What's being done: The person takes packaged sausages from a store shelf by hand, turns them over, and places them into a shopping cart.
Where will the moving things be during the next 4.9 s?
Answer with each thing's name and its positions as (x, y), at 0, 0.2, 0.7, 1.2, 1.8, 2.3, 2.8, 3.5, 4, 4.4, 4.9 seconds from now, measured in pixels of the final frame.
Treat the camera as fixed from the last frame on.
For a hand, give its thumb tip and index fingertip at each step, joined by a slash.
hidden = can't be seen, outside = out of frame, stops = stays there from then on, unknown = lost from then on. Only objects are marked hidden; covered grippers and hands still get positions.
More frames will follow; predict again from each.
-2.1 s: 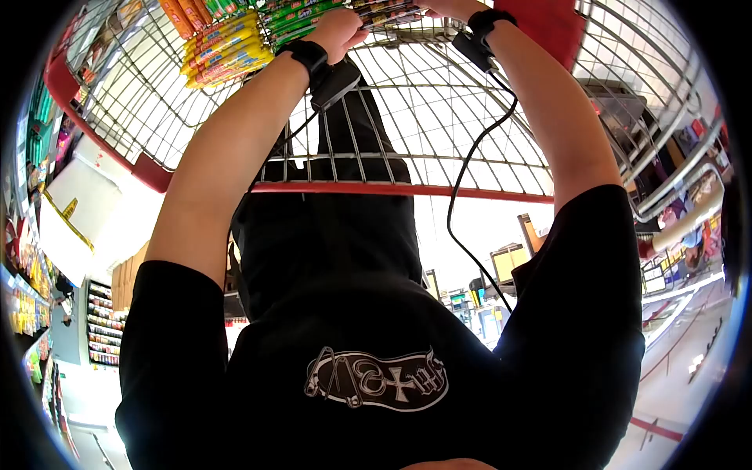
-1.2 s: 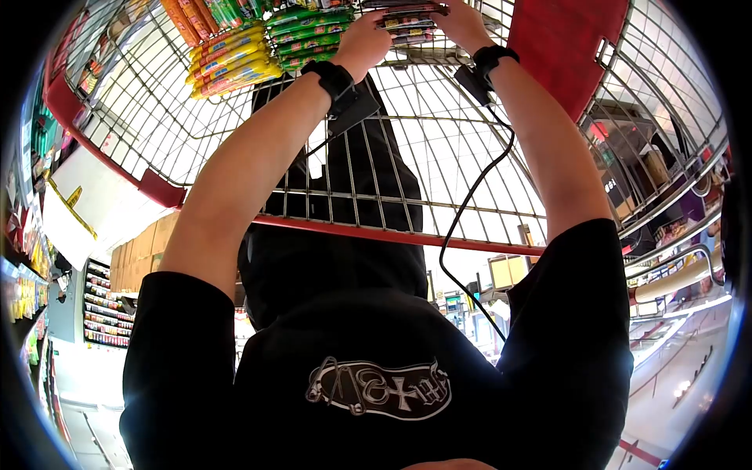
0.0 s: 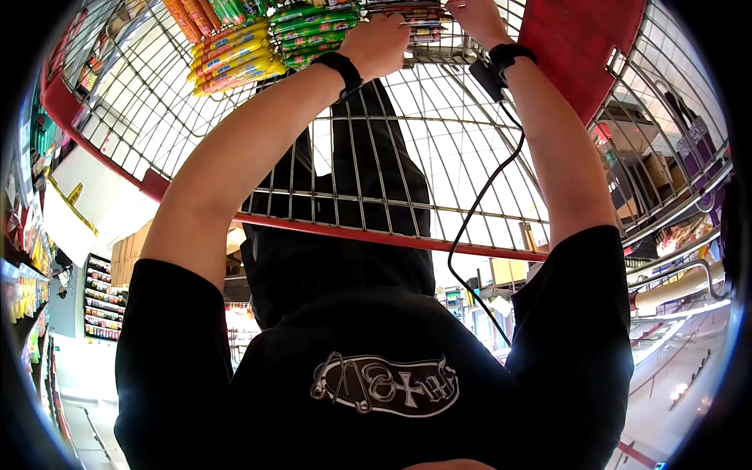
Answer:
black-wrapped sausage bunch: (415, 12) (414, 11) (410, 12) (400, 14) (400, 14) (400, 14) (400, 14) (400, 14) (400, 14) (400, 14) hidden
left hand: (395, 45)/(398, 33) (388, 44)/(390, 33) (387, 47)/(394, 31) (341, 42)/(346, 26) (310, 50)/(321, 27) (287, 30)/(287, 12) (292, 51)/(300, 37) (287, 50)/(295, 43) (165, 113)/(168, 91) (122, 256)/(119, 241) (89, 326)/(84, 321)
right hand: (447, 5)/outside (447, 0)/outside (438, 12)/(450, 2) (437, 13)/outside (434, 5)/outside (413, 7)/(421, 3) (365, 35)/(382, 34) (366, 36)/(378, 33) (360, 20)/(369, 18) (120, 191)/(103, 119) (77, 402)/(63, 392)

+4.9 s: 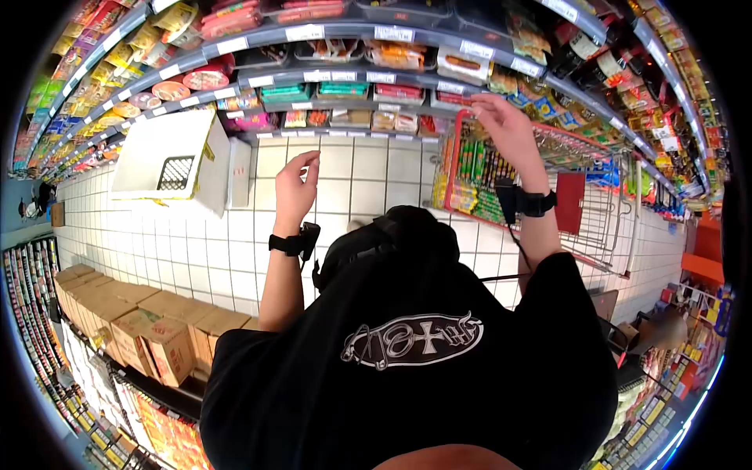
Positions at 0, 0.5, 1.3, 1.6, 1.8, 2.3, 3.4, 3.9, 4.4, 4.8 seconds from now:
black and yellow sausage bunch: hidden outside outside outside outside outside (404, 3) outside outside outside
left hand: (316, 156)/(318, 149) (366, 66)/(368, 49) (380, 25)/(385, 25) (379, 24)/(387, 23) (380, 24)/(389, 23) (381, 18)/(388, 15) (400, 16)/(390, 16) (400, 5)/(391, 1) outside (384, 4)/outside
right hand: (474, 107)/(473, 96) (451, 58)/(449, 48) (430, 25)/(416, 19) (428, 32)/(413, 24) (425, 32)/(413, 25) (420, 3)/(419, 3) (407, 17)/(407, 15) (409, 2)/(408, 3) outside (439, 3)/outside

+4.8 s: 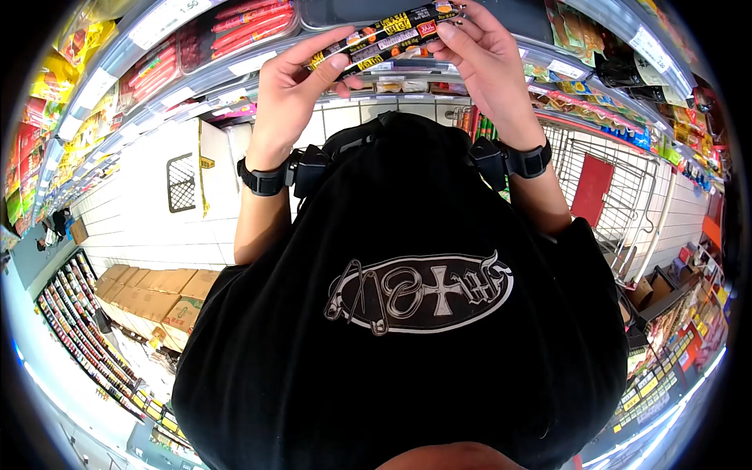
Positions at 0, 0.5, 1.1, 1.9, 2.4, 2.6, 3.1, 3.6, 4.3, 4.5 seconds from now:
black and yellow sausage bunch: (385, 39) (230, 184) (250, 241) (306, 308) (311, 246) (330, 206) (314, 196) (280, 211) (271, 256) (283, 246)
left hand: (341, 54)/(350, 26) (308, 130)/(323, 101) (310, 142)/(307, 119) (351, 147)/(350, 104) (334, 110)/(356, 87) (289, 101)/(288, 72) (306, 103)/(298, 63) (270, 104)/(269, 77) (290, 125)/(276, 84) (291, 125)/(275, 84)
right hand: (443, 28)/(435, 0) (360, 90)/(352, 68) (455, 144)/(456, 123) (386, 154)/(374, 124) (380, 121)/(375, 87) (419, 105)/(418, 70) (414, 105)/(404, 75) (425, 91)/(418, 62) (426, 106)/(421, 76) (430, 108)/(427, 78)

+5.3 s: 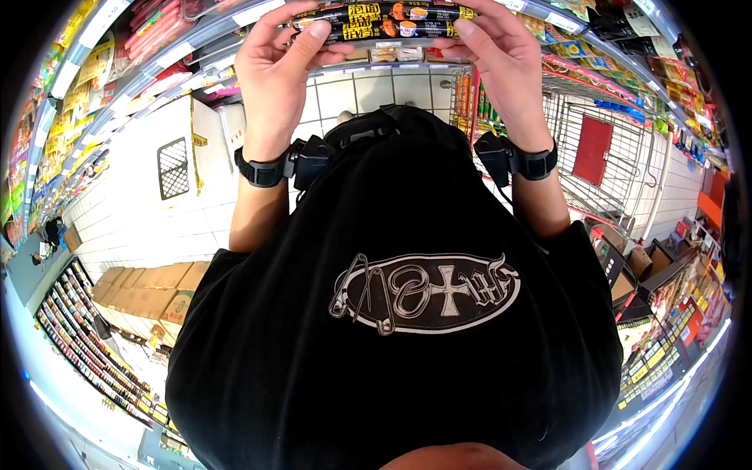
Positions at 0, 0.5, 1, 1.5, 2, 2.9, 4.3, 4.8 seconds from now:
black and yellow sausage bunch: (381, 21) (383, 18) (388, 19) (392, 16) (397, 24) (391, 28) (386, 22) (388, 20)
left hand: (314, 29)/(309, 6) (321, 27)/(310, 0) (320, 29)/(316, 2) (328, 27)/(321, 2) (336, 30)/(332, 5) (335, 32)/(332, 10) (339, 23)/outside (334, 23)/(328, 3)
right hand: (457, 27)/(450, 0) (462, 23)/(452, 1) (459, 24)/outside (463, 25)/(458, 0) (470, 29)/(461, 12) (465, 36)/(458, 12) (464, 21)/(451, 10) (451, 41)/outside

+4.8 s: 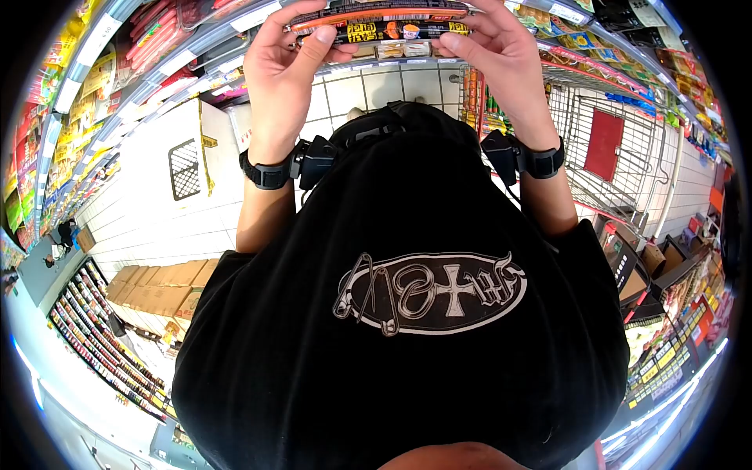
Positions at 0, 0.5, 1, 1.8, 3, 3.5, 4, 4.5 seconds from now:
black and yellow sausage bunch: (378, 22) (378, 24) (380, 26) (379, 25) (384, 19) (387, 21) (389, 28) (393, 28)
left hand: (322, 29)/(316, 8) (317, 32)/(314, 13) (317, 36)/(311, 11) (313, 35)/(309, 10) (306, 23)/(317, 7) (314, 27)/(321, 9) (326, 37)/(328, 11) (340, 48)/(332, 7)
right hand: (445, 39)/outside (443, 39)/outside (445, 37)/(435, 28) (441, 46)/(434, 30) (449, 23)/(437, 12) (476, 22)/(462, 9) (464, 27)/(454, 7) (465, 26)/(456, 7)

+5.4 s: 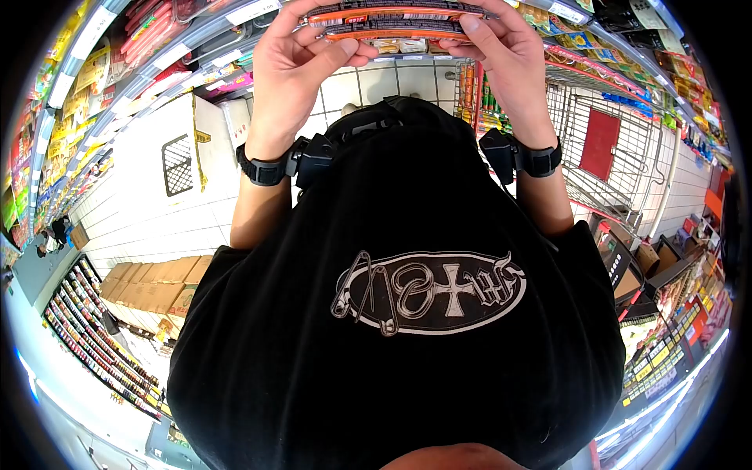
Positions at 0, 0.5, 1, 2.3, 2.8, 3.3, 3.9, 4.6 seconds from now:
black and yellow sausage bunch: (392, 20) (392, 18) (391, 15) (386, 28) (362, 31) (335, 51) (379, 76) (561, 168)
left hand: (347, 46)/outside (345, 41)/outside (343, 31)/outside (332, 25)/(331, 10) (315, 30)/(319, 20) (298, 57)/(298, 37) (342, 75)/(354, 52) (556, 163)/(561, 146)
right hand: (463, 19)/outside (463, 20)/outside (460, 19)/outside (457, 15)/(443, 13) (421, 17)/(410, 5) (383, 49)/(378, 23) (422, 82)/(424, 68) (579, 180)/(577, 163)

